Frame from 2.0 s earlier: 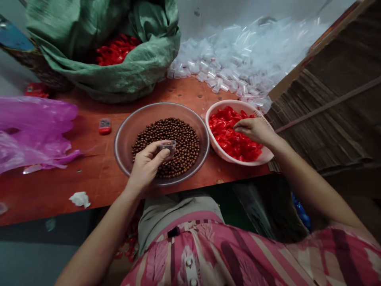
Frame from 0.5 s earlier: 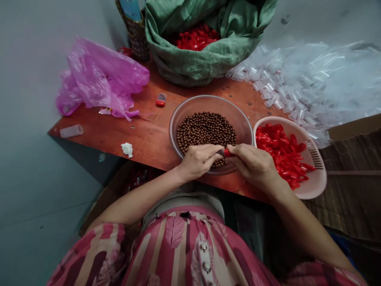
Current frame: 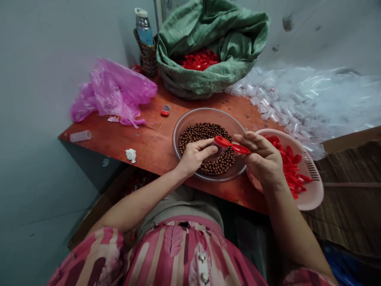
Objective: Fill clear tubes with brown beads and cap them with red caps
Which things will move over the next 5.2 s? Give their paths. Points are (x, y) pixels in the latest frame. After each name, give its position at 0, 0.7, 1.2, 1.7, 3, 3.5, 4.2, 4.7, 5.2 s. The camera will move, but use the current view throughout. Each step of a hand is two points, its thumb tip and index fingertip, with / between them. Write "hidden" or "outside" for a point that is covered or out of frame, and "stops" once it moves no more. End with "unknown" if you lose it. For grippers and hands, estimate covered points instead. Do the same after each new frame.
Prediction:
clear plastic tube: (219, 149) (217, 161) (164, 122) hidden (166, 117) stops
red cap: (226, 143) (225, 157) (169, 117) hidden (173, 115) stops
clear plastic tube: hidden hidden hidden hidden hidden hidden hidden (221, 156) (215, 138)
bunch of clear plastic tubes: (271, 89) (271, 89) (271, 89) (271, 89) (258, 109) (258, 115) (250, 107) stops
left hand: (220, 147)/(222, 139) (218, 161)/(224, 154) (169, 119)/(170, 120) unknown
right hand: (246, 154)/(242, 135) (222, 154)/(214, 150) (222, 104)/(219, 107) (263, 83)/(263, 83) (264, 90)/(263, 89) (261, 100)/(262, 96) (252, 118)/(250, 115) (219, 169)/(221, 154) (210, 150)/(214, 134)

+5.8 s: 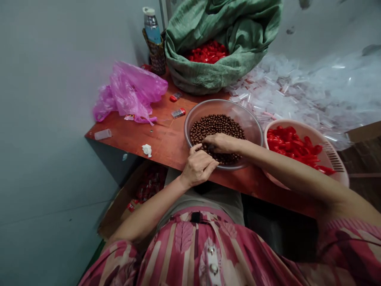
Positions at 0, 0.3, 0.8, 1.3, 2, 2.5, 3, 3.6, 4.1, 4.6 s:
clear plastic tube: (208, 147) (218, 140) (236, 142) (231, 142) (231, 142) (237, 149) (236, 152) (233, 147) (226, 142) (215, 130)
red cap: hidden hidden hidden hidden (286, 143) (251, 141) (242, 149) (239, 145) (230, 137) (218, 121)
left hand: (217, 161)/(216, 167) (207, 149)/(211, 142) (241, 150)/(237, 138) (237, 144)/(231, 140) (236, 145)/(231, 140) (237, 152)/(240, 147) (238, 156)/(243, 153) (234, 149)/(238, 146) (227, 142)/(228, 141) (216, 128)/(212, 124)
right hand: (214, 147)/(205, 144) (221, 150)/(213, 137) (240, 152)/(236, 134) (292, 146)/(291, 145) (284, 147)/(286, 142) (248, 152)/(248, 147) (243, 157)/(243, 157) (244, 151)/(234, 137) (221, 154)/(234, 128) (233, 139)/(246, 108)

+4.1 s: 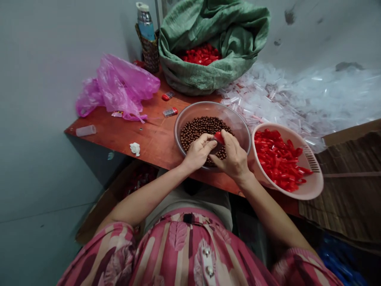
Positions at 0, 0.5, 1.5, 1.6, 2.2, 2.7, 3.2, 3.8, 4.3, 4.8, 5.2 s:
clear plastic tube: (215, 142) (204, 130) (161, 122) stops
red cap: (219, 137) (207, 122) (167, 119) stops
clear plastic tube: hidden hidden hidden hidden (208, 140) (215, 138) (222, 139) (220, 143) (220, 140) stops
left hand: (216, 142)/(217, 141) (205, 127)/(202, 124) (182, 117)/(181, 112) (196, 124)/(196, 117) (205, 131)/(205, 125) (212, 141)/(215, 129) (223, 144)/(223, 135) (223, 146)/(223, 140) (223, 141)/(221, 137) (225, 141)/(225, 136) (223, 141)/(226, 136)
right hand: (210, 154)/(222, 129) (222, 139)/(234, 110) (240, 122)/(242, 118) (242, 117)/(244, 112) (210, 144)/(209, 146) (216, 148)/(211, 138) (228, 143)/(221, 137) (238, 152)/(237, 142) (276, 144)/(280, 147) (229, 140)/(226, 130) (227, 144)/(223, 137)

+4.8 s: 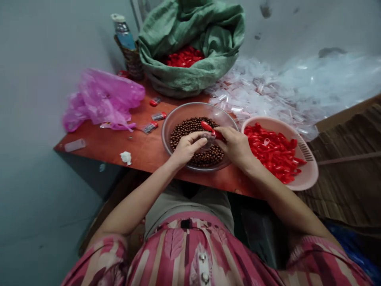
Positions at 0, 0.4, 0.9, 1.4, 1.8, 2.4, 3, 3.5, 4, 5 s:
clear plastic tube: (208, 138) (207, 139) (206, 141) (207, 145) (205, 141) (200, 138) (154, 123) (155, 128) (157, 133) (157, 133)
red cap: (208, 128) (205, 130) (207, 131) (210, 139) (209, 135) (201, 130) (155, 115) hidden hidden hidden
left hand: (210, 140)/(211, 136) (207, 141)/(212, 136) (206, 142)/(211, 138) (208, 148)/(214, 145) (205, 140)/(210, 137) (203, 136)/(204, 134) (152, 119)/(153, 117) (167, 122)/(166, 117) (179, 130)/(180, 126) (174, 128)/(178, 124)
right hand: (217, 139)/(213, 129) (213, 143)/(210, 136) (211, 142)/(210, 131) (213, 147)/(207, 137) (212, 144)/(204, 129) (201, 145)/(200, 121) (237, 109)/(235, 105) (239, 113)/(237, 112) (204, 143)/(198, 143) (188, 150)/(185, 146)

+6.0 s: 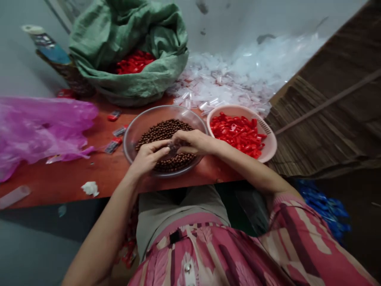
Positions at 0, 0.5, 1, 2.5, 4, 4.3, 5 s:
clear plastic tube: (173, 148) (176, 146) (169, 145) (161, 140) (113, 141) (119, 145) (119, 145)
red cap: hidden hidden hidden (168, 131) hidden hidden (123, 139)
clear plastic tube: hidden hidden hidden hidden hidden (181, 116) (161, 155)
left hand: (172, 149)/(173, 141) (178, 148)/(177, 142) (169, 141)/(170, 139) (153, 140)/(161, 131) (116, 139)/(115, 134) (132, 140)/(132, 132) (144, 144)/(144, 131)
right hand: (178, 152)/(173, 146) (181, 151)/(182, 147) unknown

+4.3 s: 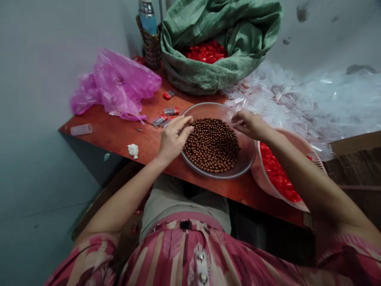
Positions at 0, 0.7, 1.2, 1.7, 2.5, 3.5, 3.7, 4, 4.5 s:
clear plastic tube: (233, 121) (206, 151) (222, 144) (220, 143) (221, 145) (225, 148) (224, 147) stops
red cap: hidden hidden hidden hidden hidden hidden hidden (295, 142) (230, 136)
left hand: (191, 127)/(192, 119) (199, 135)/(204, 123) (224, 145)/(222, 135) (225, 140)/(222, 136) (224, 151)/(224, 140) (228, 149)/(226, 144) (228, 148)/(225, 143) (228, 147)/(226, 142) (227, 147)/(227, 141)
right hand: (235, 125)/(232, 120) (208, 152)/(206, 144) (229, 153)/(224, 142) (281, 145)/(276, 144) (224, 161)/(221, 160) (283, 147)/(279, 145) (282, 146)/(278, 145) (295, 141)/(295, 139) (232, 141)/(227, 129)

